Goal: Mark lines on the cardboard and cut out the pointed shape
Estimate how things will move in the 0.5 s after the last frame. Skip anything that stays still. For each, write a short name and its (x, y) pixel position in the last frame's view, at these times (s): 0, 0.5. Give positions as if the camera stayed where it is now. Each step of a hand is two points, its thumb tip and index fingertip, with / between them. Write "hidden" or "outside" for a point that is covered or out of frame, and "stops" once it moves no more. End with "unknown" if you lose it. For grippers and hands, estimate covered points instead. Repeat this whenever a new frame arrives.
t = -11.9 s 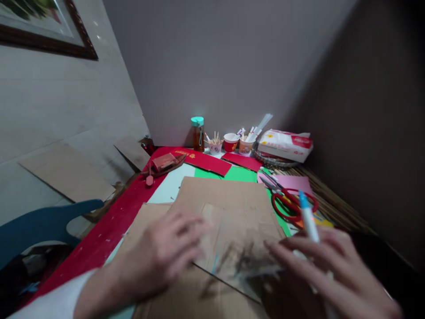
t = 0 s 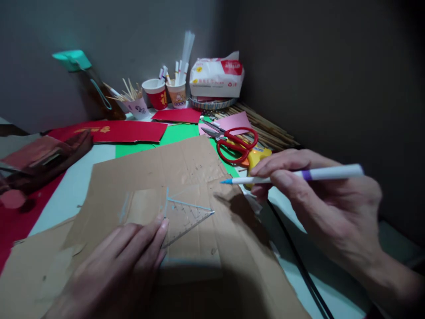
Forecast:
white marker with blue tip: (292, 176) (258, 187)
right hand: (269, 178)/(258, 183) (251, 200)/(229, 199)

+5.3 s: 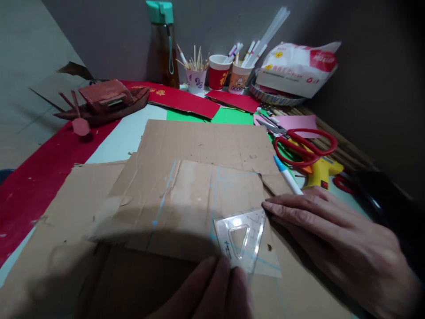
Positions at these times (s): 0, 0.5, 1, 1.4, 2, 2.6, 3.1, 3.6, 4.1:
white marker with blue tip: (300, 197) (303, 197) (308, 197) (338, 174) (328, 178) (336, 178) (334, 187) (306, 195) (298, 193)
clear plastic triangle ruler: (240, 237) (242, 240) (247, 238) (257, 211) (257, 205) (263, 204) (255, 225) (240, 210) (235, 202)
small cardboard piece with blue lines: (196, 213) (196, 213) (196, 213) (189, 206) (186, 205) (190, 206) (195, 207) (198, 204) (198, 204)
right hand: (289, 219)/(264, 211) (285, 220)/(266, 212) (299, 220)/(273, 213) (310, 198)/(295, 195) (306, 195)/(290, 196) (309, 196)/(301, 197) (312, 212)/(303, 212) (285, 216)/(277, 217) (291, 215)/(270, 213)

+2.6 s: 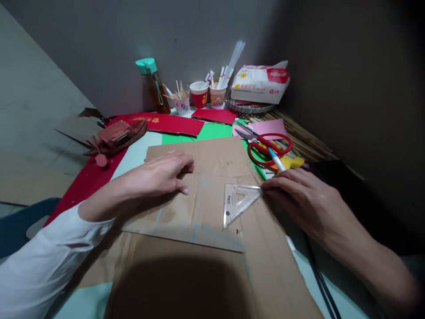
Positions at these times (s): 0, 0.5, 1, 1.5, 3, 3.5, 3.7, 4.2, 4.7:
white marker with blue tip: (284, 173) (276, 181) (262, 189) (258, 188) (254, 191) (259, 185) (313, 171) (241, 173) (234, 173)
clear plastic triangle ruler: (238, 199) (226, 215) (215, 206) (214, 201) (212, 202) (214, 200) (213, 203) stops
left hand: (189, 185)/(188, 175) (190, 210)/(194, 210) (201, 230)/(208, 215) (186, 225)/(204, 207) (186, 222)/(205, 207) (179, 226)/(202, 205) (178, 224)/(203, 204) (180, 230)/(203, 211) unknown
right hand: (269, 189)/(264, 191) (265, 201)/(257, 202) (250, 207)/(242, 208) (255, 205)/(239, 206) (255, 211)/(232, 203) (248, 202)/(233, 195) (253, 201)/(245, 190) (233, 172)/(229, 179) (225, 174)/(221, 178)

